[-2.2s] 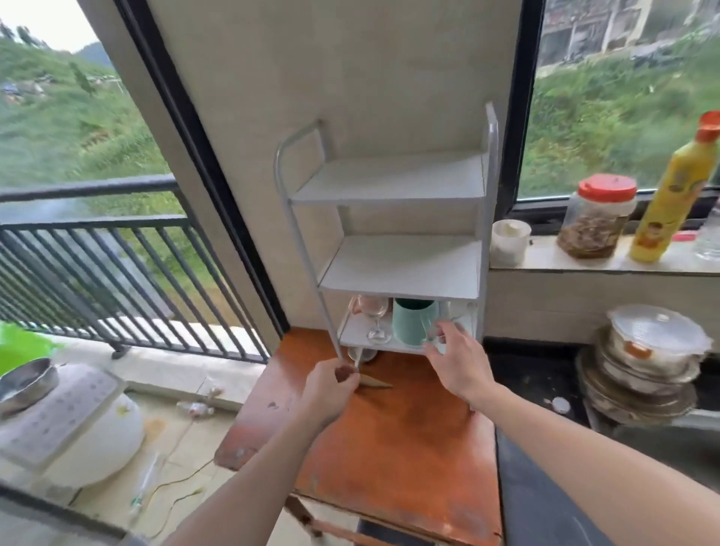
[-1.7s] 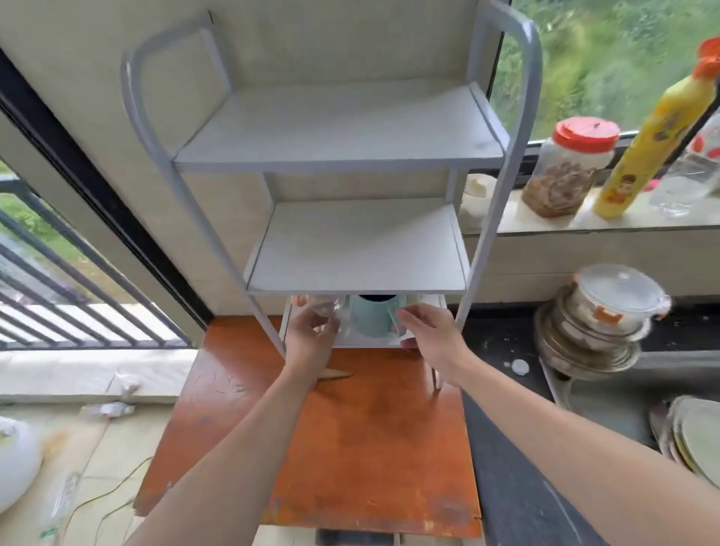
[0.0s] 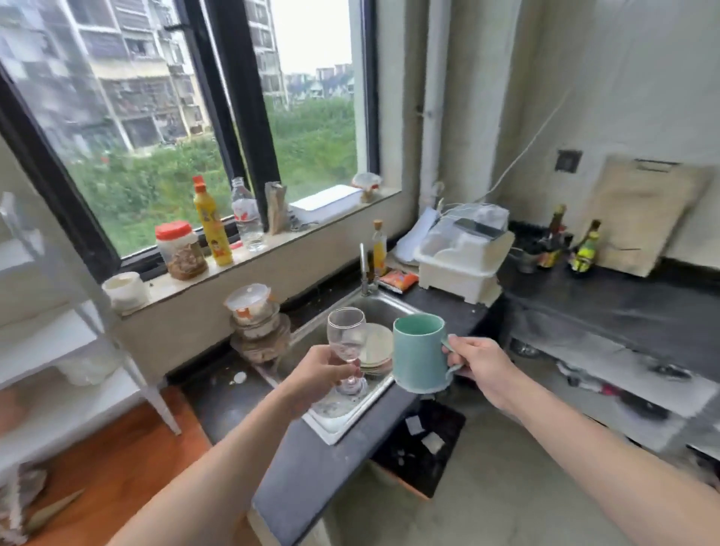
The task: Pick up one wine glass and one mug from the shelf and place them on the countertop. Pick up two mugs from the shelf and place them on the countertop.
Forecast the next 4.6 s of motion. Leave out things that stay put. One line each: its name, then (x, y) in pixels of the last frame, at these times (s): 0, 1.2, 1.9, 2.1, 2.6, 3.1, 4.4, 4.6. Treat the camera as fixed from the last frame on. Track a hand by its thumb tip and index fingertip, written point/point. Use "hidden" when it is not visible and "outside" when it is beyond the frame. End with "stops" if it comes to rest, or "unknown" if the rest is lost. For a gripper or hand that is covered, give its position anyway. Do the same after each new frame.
small clear wine glass: (348, 347) outside outside outside outside outside hidden hidden
mint green mug: (421, 353) outside outside outside outside outside hidden hidden
left hand: (357, 374)/(361, 368) outside outside outside outside outside (701, 336)/(697, 337) (641, 383)/(633, 383)
right hand: (449, 337)/(443, 352) outside outside outside outside outside outside/(718, 304) (660, 333)/(639, 328)

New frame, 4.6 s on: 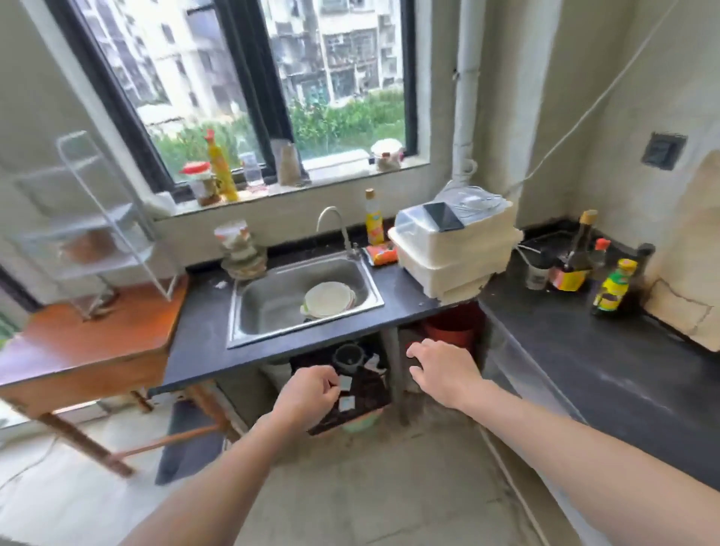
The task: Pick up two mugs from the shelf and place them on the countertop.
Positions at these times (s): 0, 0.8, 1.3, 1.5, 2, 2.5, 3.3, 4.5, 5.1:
pink mug: (88, 247) (88, 247) (88, 247) (88, 247) (88, 247) (83, 259) (50, 287) (329, 332) (570, 368)
white mug with purple characters: (133, 238) (133, 238) (133, 238) (133, 238) (133, 238) (126, 250) (94, 275) (371, 358) (646, 433)
left hand: (337, 387)/(340, 387) (68, 340)/(71, 341) (9, 313)/(12, 315) outside/(1, 304) (24, 267)/(30, 265) (60, 252)/(66, 254) (25, 281)/(25, 292) (304, 315)/(296, 325) (561, 335)/(544, 344)
right hand: (409, 360)/(407, 349) (131, 305)/(133, 303) (72, 281)/(73, 276) (65, 274)/(68, 265) (70, 259)/(86, 247) (110, 242)/(108, 246) (91, 270)/(79, 279) (373, 365)/(352, 377) (681, 462)/(656, 466)

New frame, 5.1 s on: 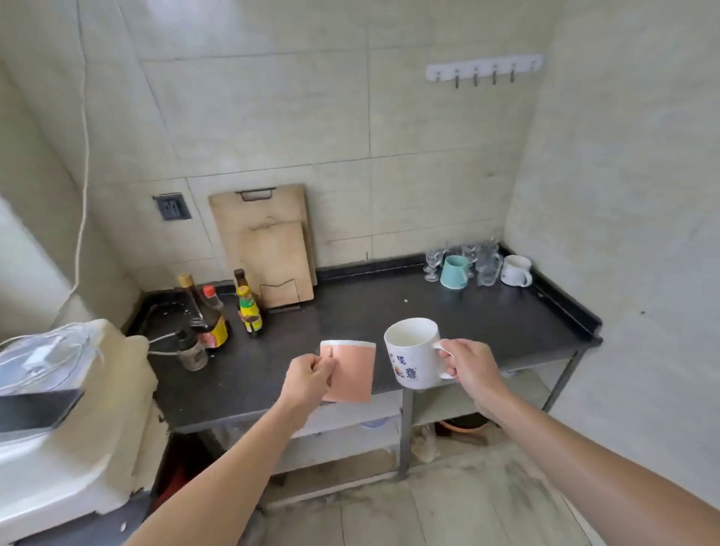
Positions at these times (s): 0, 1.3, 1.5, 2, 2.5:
pink mug: (348, 370) (449, 295) (459, 297) (477, 295) (477, 293)
white mug with purple characters: (414, 352) (502, 278) (511, 282) stops
left hand: (329, 359)/(330, 377) (429, 289)/(432, 293) (441, 295)/(444, 297) (460, 297)/(465, 301) (464, 294)/(467, 296)
right hand: (440, 346)/(442, 359) (517, 279)/(519, 281) (526, 282)/(524, 285) (528, 284)/(530, 288) (523, 287)/(522, 292)

